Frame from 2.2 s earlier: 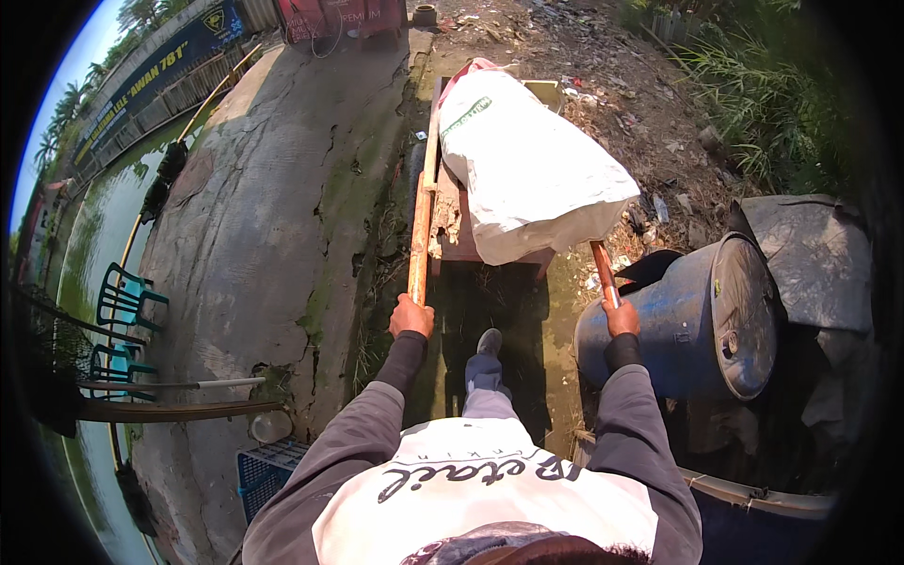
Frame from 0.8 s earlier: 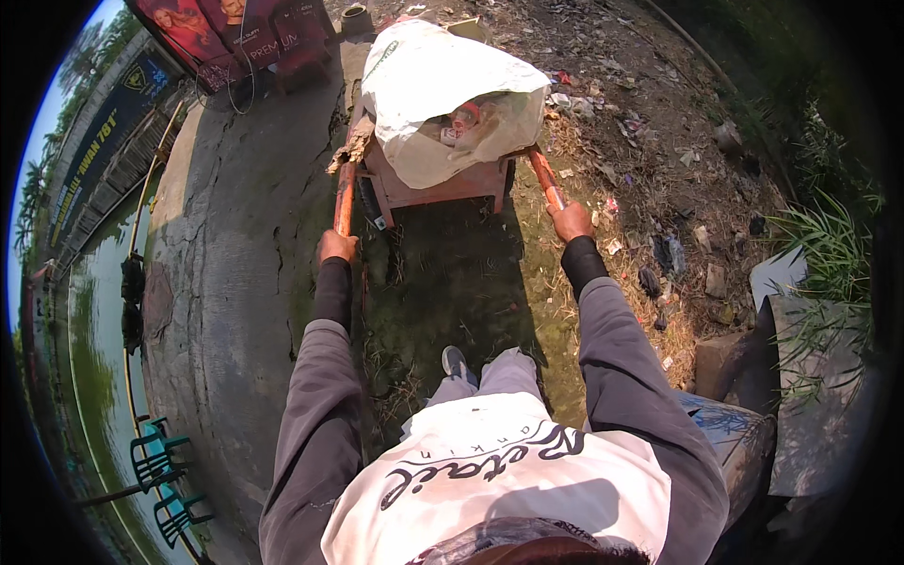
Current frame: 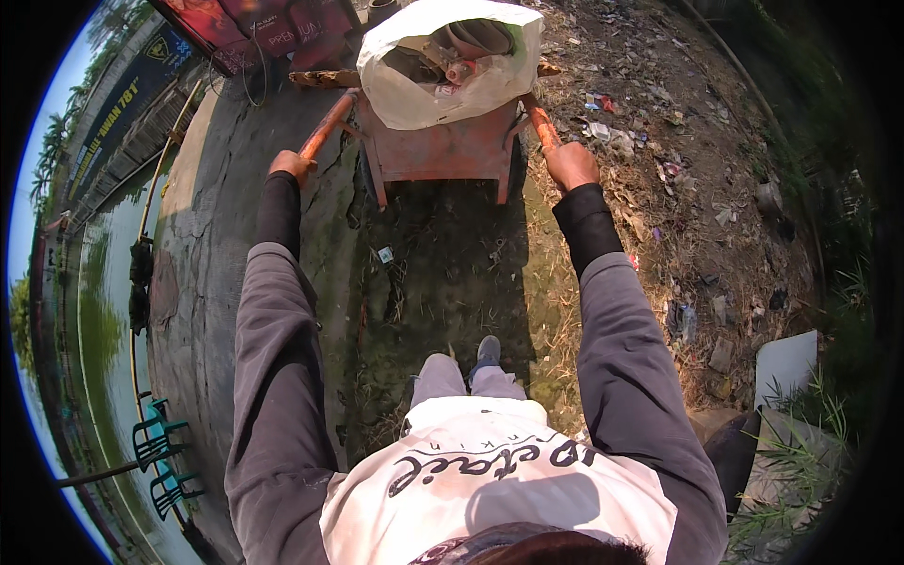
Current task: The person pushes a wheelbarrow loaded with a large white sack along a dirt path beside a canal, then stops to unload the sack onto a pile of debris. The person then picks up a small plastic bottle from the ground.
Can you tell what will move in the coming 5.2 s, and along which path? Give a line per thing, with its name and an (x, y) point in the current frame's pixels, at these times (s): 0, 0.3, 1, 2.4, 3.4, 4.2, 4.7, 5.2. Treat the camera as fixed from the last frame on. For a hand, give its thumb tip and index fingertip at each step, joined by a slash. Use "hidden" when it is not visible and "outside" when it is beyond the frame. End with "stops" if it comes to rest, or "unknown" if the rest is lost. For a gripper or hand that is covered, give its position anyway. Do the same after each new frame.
wheelbarrow with orange handles: (444, 134) (441, 119) (436, 96) (429, 113) (438, 95) stops
large white sack with green label: (449, 59) (449, 59) (449, 59) (449, 59) (449, 59) (449, 59) (336, 47) (314, 33)
left hand: (313, 168)/(298, 168) (317, 126)/(302, 130) (308, 70)/(289, 78) (393, 76)/(397, 85) outside/(532, 9) outside outside outside
right hand: (551, 149)/(564, 156) (553, 107)/(563, 118) (550, 48)/(563, 59) (513, 2)/(507, 7) (599, 6)/(594, 17) outside outside outside

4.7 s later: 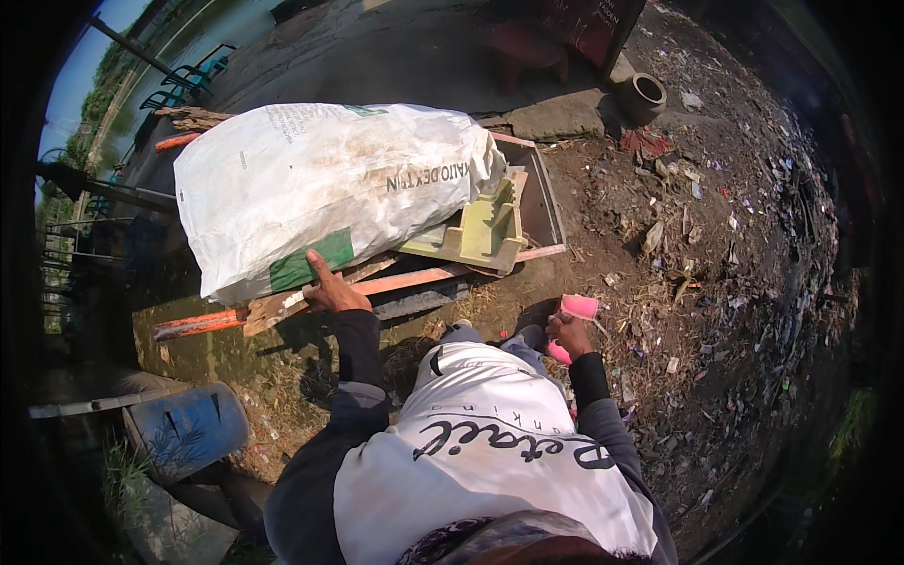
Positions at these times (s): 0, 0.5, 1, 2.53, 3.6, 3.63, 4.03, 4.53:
large white sack with green label: (332, 186) (310, 165) (301, 143) outside hidden hidden hidden (834, 105)
left hand: (312, 252)/(306, 290) (251, 217)/(250, 258) (207, 190)/(203, 220) unknown
right hand: (550, 317)/(546, 320) (588, 276)/(581, 284) (587, 176)/(583, 191) (767, 114)/(761, 139) (858, 155)/(851, 149) unknown

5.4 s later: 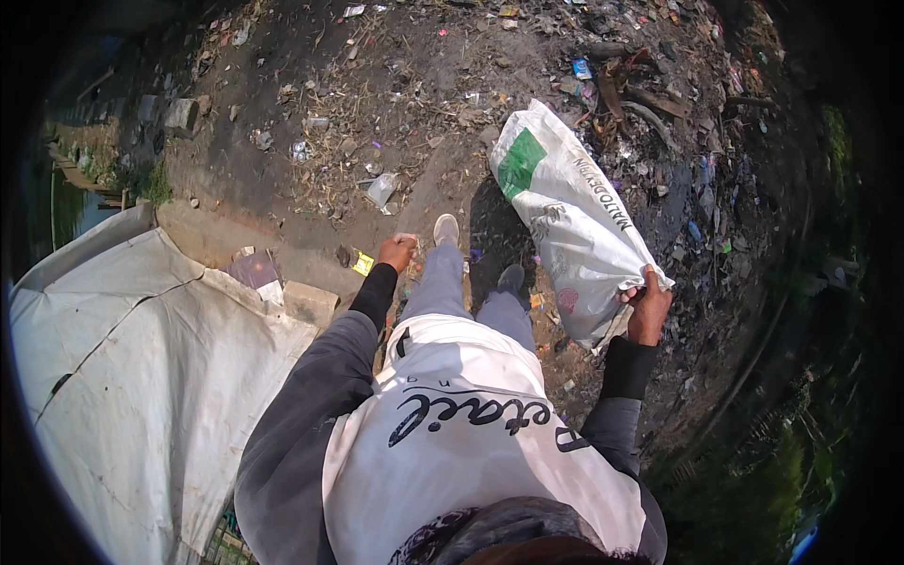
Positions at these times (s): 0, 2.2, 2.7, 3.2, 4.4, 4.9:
large white sack with green label: (576, 226) (683, 12) (691, 9) hidden (724, 90) (734, 186)
left hand: (414, 239)/(416, 240) (406, 264)/(406, 265) (397, 254)/(397, 254) (390, 245)/(391, 246) (407, 236)/(405, 241) (394, 241)/(393, 246)

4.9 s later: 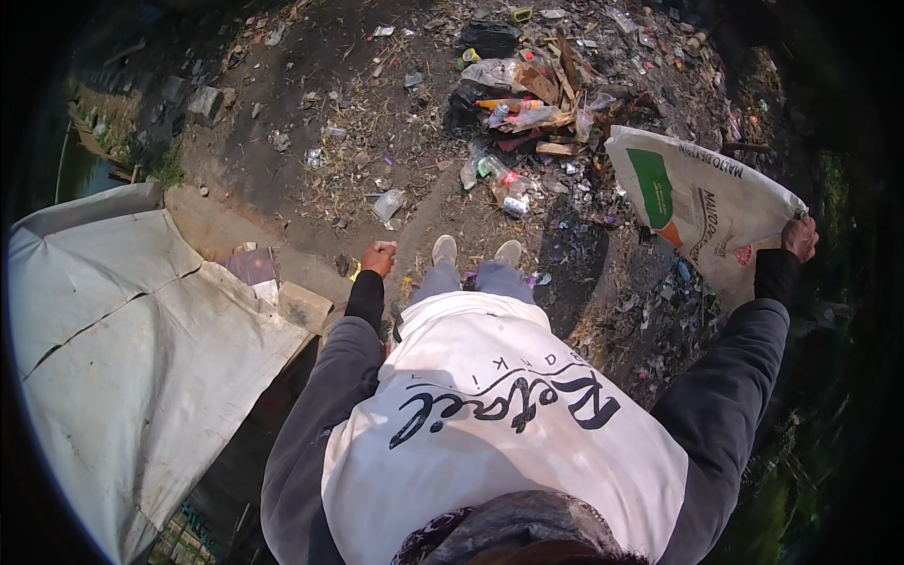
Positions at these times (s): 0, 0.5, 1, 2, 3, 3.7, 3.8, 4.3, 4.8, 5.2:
large white sack with green label: (706, 212) (749, 157) (683, 150) (629, 166) (321, 198) (299, 150) (293, 142) (288, 127) (307, 149) (301, 160)
left hand: (395, 242)/(394, 247) (404, 251)/(401, 258) (383, 262)/(382, 269) (398, 237)/(394, 234) (297, 245)/(294, 219) (261, 207)/(254, 204) (258, 198)/(249, 200) (260, 182)/(252, 186) (273, 197)/(267, 186) (275, 205)/(269, 193)
right hand: (798, 214)/(802, 209) (839, 212)/(847, 209) (799, 191)/(803, 195) (743, 186)/(744, 183) (505, 242)/(508, 234) (559, 240)/(559, 249) (544, 229)/(543, 238) (543, 213)/(543, 218) (548, 232)/(549, 229) (549, 210)/(551, 209)

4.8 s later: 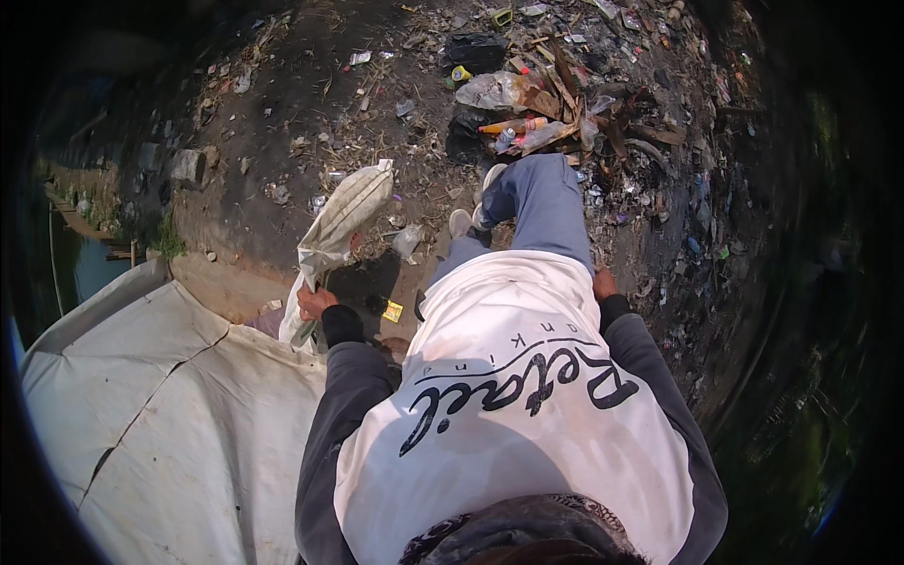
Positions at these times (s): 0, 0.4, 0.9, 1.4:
left hand: (318, 292)/(307, 281) (323, 300)/(313, 288) (327, 299)/(314, 289) (328, 305)/(314, 300)
right hand: (585, 276)/(585, 270) (586, 258)/(585, 252) (591, 255)/(592, 253) (583, 247)/(583, 246)

